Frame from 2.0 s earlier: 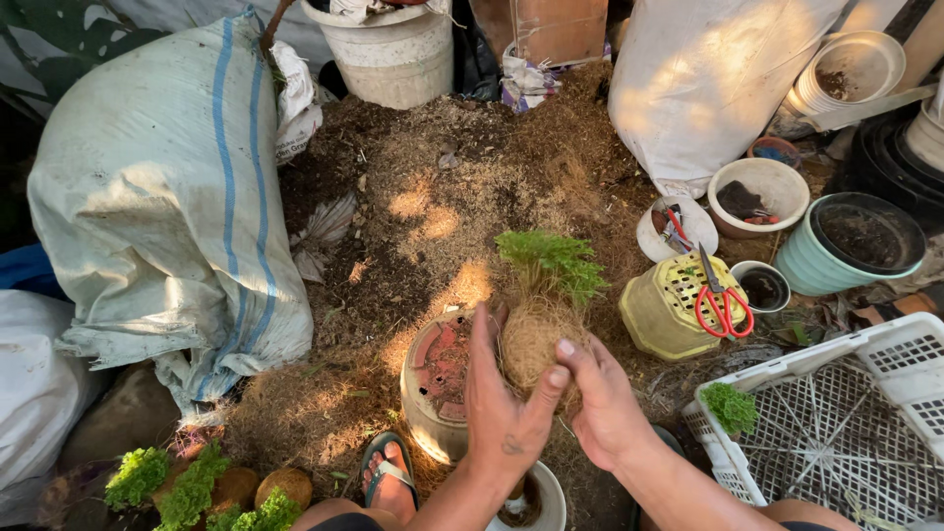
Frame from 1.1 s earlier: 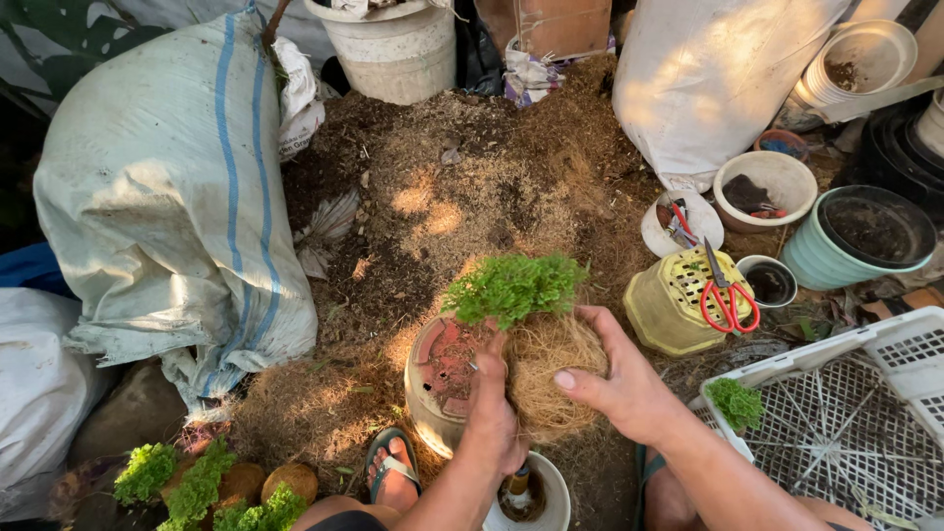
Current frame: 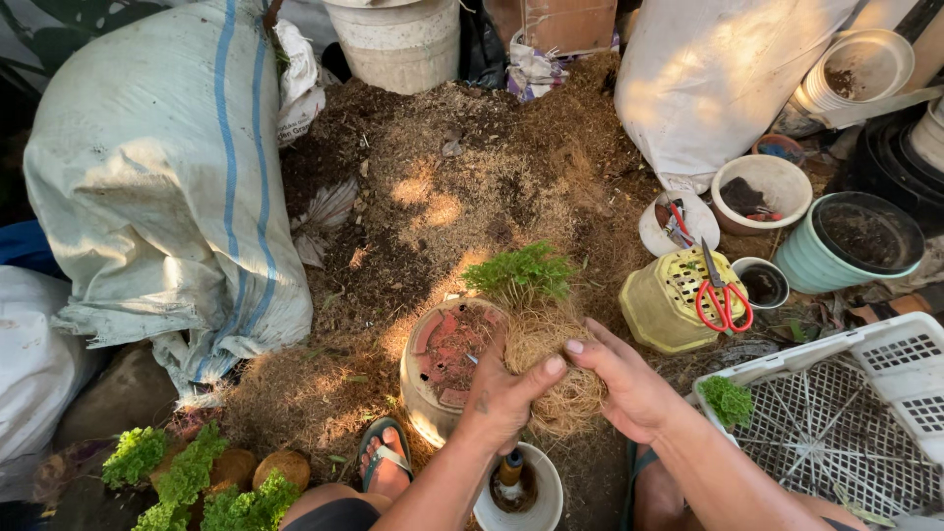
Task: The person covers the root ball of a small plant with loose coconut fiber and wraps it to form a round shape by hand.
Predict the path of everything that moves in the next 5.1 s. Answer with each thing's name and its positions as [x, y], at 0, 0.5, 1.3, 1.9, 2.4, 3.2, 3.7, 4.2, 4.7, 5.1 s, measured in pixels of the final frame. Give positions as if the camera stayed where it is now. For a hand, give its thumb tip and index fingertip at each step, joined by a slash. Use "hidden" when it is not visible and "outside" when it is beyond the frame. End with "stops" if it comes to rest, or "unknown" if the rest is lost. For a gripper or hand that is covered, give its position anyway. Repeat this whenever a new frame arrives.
small green plant with coconut fiber root ball: [549, 347] [546, 354] [414, 302] [498, 363] [464, 333] [521, 365] [508, 341] [481, 342] [428, 320] [455, 322]
left hand: [558, 365]/[522, 319] [549, 363]/[535, 322] [372, 293]/[408, 272] [488, 371]/[482, 322] [444, 320]/[469, 304] [503, 373]/[511, 331] [512, 360]/[488, 322] [444, 328]/[479, 309] [382, 311]/[426, 288] [429, 309]/[445, 297]
right hand: [580, 343]/[563, 321] [573, 349]/[566, 302] [560, 379]/[545, 380] [680, 301]/[686, 297] [503, 413]/[496, 404] [560, 339]/[556, 318] [547, 419]/[543, 409] [532, 372]/[519, 351] [530, 414]/[528, 422] [547, 461]/[542, 449]

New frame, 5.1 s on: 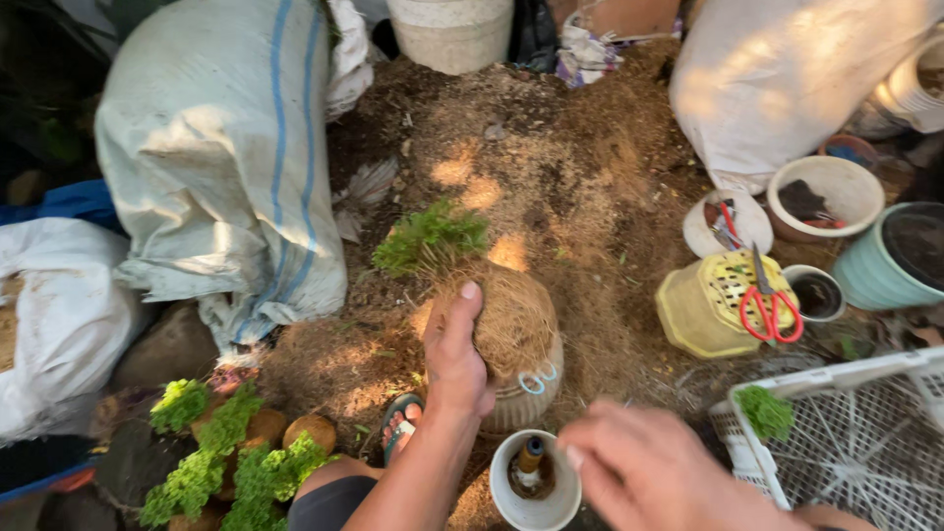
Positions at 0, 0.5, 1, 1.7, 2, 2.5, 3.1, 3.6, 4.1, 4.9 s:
small green plant with coconut fiber root ball: [493, 304] [554, 350] [534, 325] [522, 318] [552, 335] [589, 374] [576, 375] [514, 320] [588, 371] [555, 340]
left hand: [469, 289]/[484, 278] [516, 325]/[548, 315] [513, 313]/[502, 291] [487, 305]/[496, 296] [549, 330]/[504, 313] [535, 349]/[558, 322] [588, 381]/[573, 342] [492, 298]/[501, 289] [575, 363]/[542, 358] [568, 335]/[505, 313]
right hand: [577, 453]/[574, 441] [574, 344]/[576, 321] [583, 423]/[576, 412] [539, 432]/[540, 428] [593, 415]/[589, 404] [613, 331]/[604, 323] [617, 337]/[612, 335] [555, 416]/[548, 406] [644, 347]/[642, 333] [596, 424]/[594, 411]

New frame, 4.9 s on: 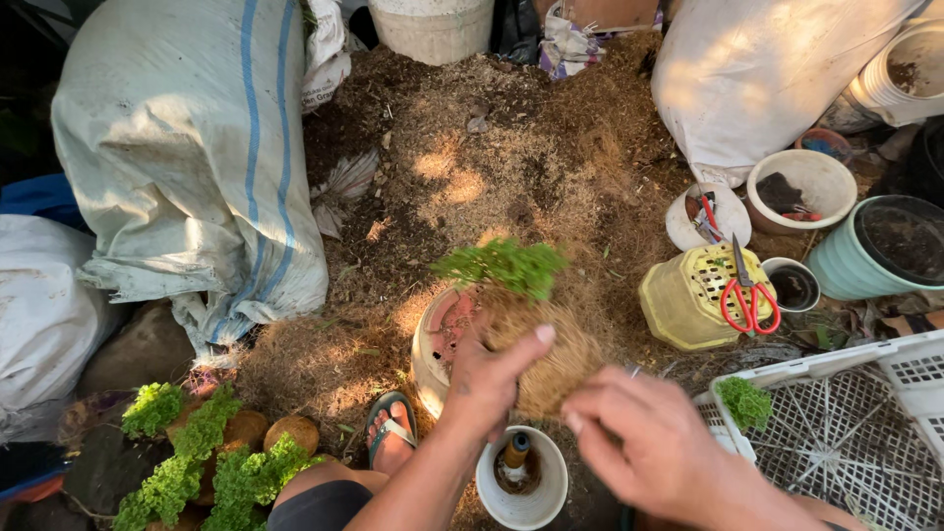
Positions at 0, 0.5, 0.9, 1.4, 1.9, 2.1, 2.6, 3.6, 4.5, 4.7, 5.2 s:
small green plant with coconut fiber root ball: [537, 336] [521, 333] [477, 311] [566, 370] [573, 370] [567, 379] [547, 349] [565, 368] [575, 374] stops
left hand: [549, 331]/[487, 310] [487, 314]/[526, 303] [444, 296]/[483, 284] [535, 384]/[521, 329] [565, 395]/[558, 352] [583, 403]/[558, 351] [538, 366]/[529, 319] [556, 390]/[561, 337] [587, 402]/[574, 338] [573, 400]/[571, 337] [584, 409]/[581, 349]
right hand: [578, 421]/[575, 408] [568, 362]/[558, 331] [525, 450]/[518, 444] [625, 335]/[620, 328] [606, 355]/[604, 347] [597, 364]/[596, 355] [567, 362]/[562, 331] [577, 347]/[571, 328] [621, 353]/[622, 339] [607, 340]/[603, 335] [611, 350]/[607, 347]

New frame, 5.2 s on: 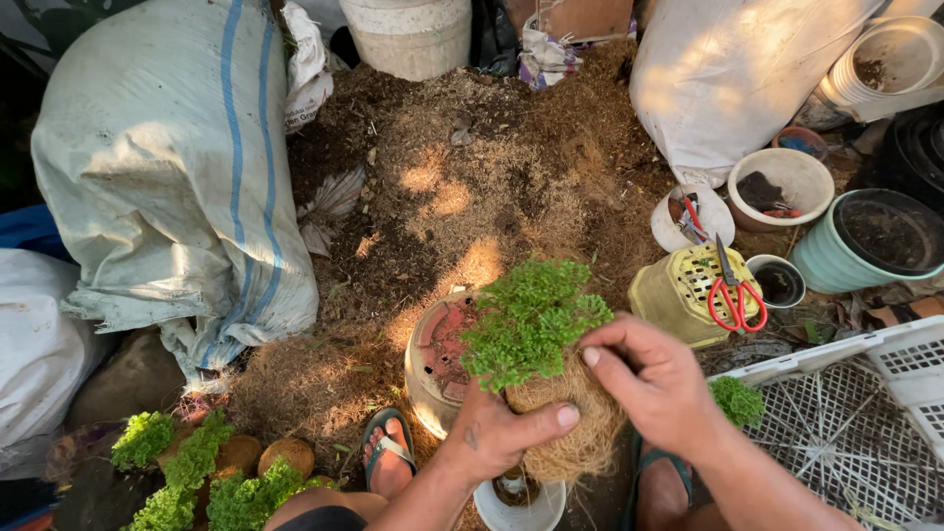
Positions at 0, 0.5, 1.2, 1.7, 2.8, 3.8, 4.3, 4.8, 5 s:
small green plant with coconut fiber root ball: [555, 386] [490, 331] [544, 360] [489, 328] [496, 334] [493, 331] [493, 333] [485, 328] [486, 329]
left hand: [569, 416]/[565, 357] [485, 321]/[477, 309] [525, 348]/[532, 324] [466, 308]/[475, 307] [494, 323]/[476, 308] [508, 326]/[491, 313] [512, 329]/[497, 319] [495, 317]/[470, 300] [463, 311]/[476, 310]
right hand: [596, 356]/[592, 354] [529, 437]/[528, 436] [568, 346]/[561, 333] [549, 393]/[556, 370] [574, 376]/[580, 366] [551, 392]/[559, 384] [547, 396]/[556, 393] [578, 400]/[584, 396] [706, 288]/[711, 271]

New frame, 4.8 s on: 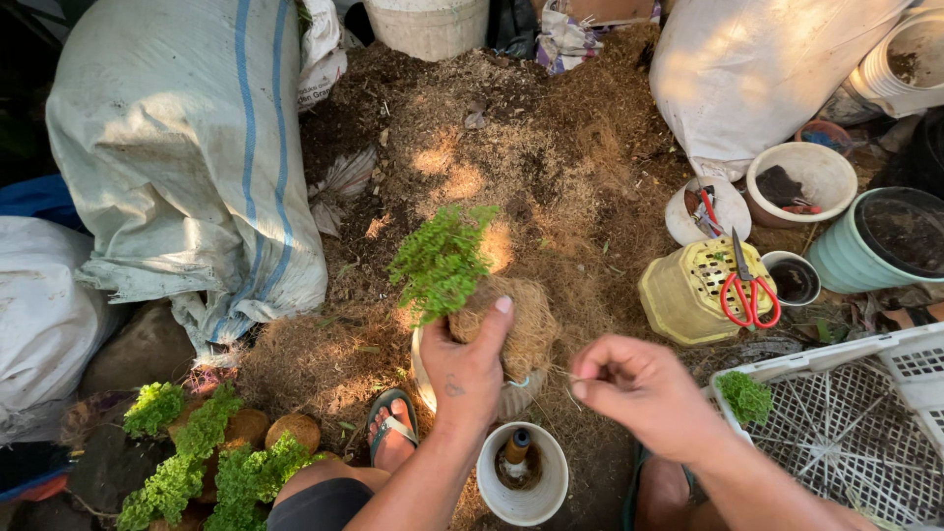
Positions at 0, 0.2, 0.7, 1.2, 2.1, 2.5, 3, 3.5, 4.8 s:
small green plant with coconut fiber root ball: [493, 313] [493, 314] [465, 304] [522, 320] [565, 362] [527, 330] [542, 333] [503, 314] [542, 333]
left hand: [503, 302]/[478, 284] [471, 294]/[484, 295] [425, 288]/[462, 279] [552, 337]/[531, 311] [572, 394]/[559, 337] [508, 334]/[517, 307] [550, 344]/[526, 299] [481, 306]/[490, 283] [527, 331]/[523, 320]
right hand: [583, 389]/[590, 385] [721, 281]/[727, 263] [528, 398]/[524, 398] [596, 396]/[587, 373] [616, 328]/[609, 322] [561, 343]/[557, 324] [602, 405]/[597, 391] [533, 401]/[534, 397] [587, 383]/[583, 371]

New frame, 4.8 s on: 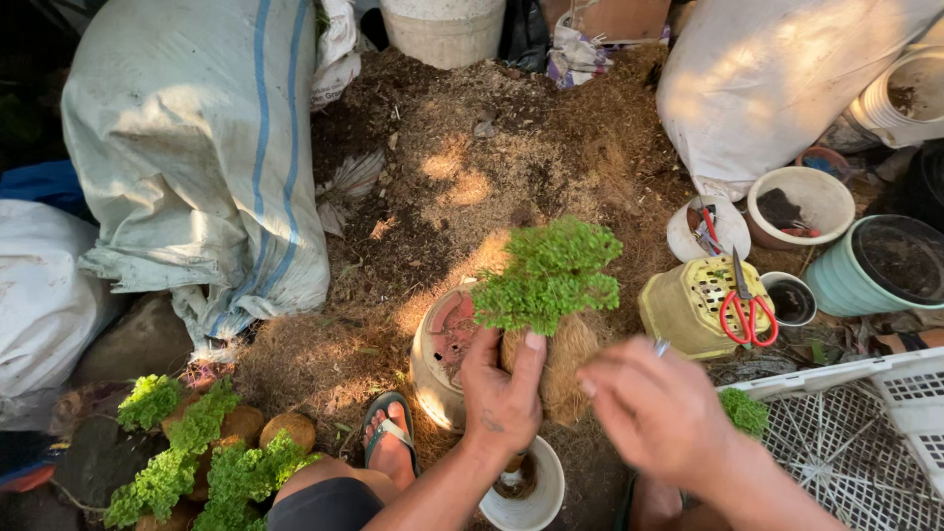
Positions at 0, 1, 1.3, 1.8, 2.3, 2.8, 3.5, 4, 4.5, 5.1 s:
small green plant with coconut fiber root ball: [552, 336] [540, 325] [569, 351] [582, 362] [571, 366] [549, 322] [511, 302] [576, 358] [509, 304] [573, 369]
left hand: [538, 333]/[532, 323] [525, 315]/[510, 311] [547, 342]/[550, 323] [557, 364]/[538, 332] [569, 394]/[561, 327] [567, 345]/[542, 297] [507, 296]/[498, 284] [570, 365]/[571, 315] [504, 309]/[495, 281] [527, 378]/[543, 310]
right hand: [596, 387]/[594, 375] [591, 420]/[590, 406] [624, 357]/[626, 345] [621, 338]/[616, 328] [585, 327]/[578, 320] [593, 388]/[588, 377] [528, 448]/[525, 437] [614, 308]/[604, 282] [541, 445]/[540, 433] [614, 341]/[611, 338]

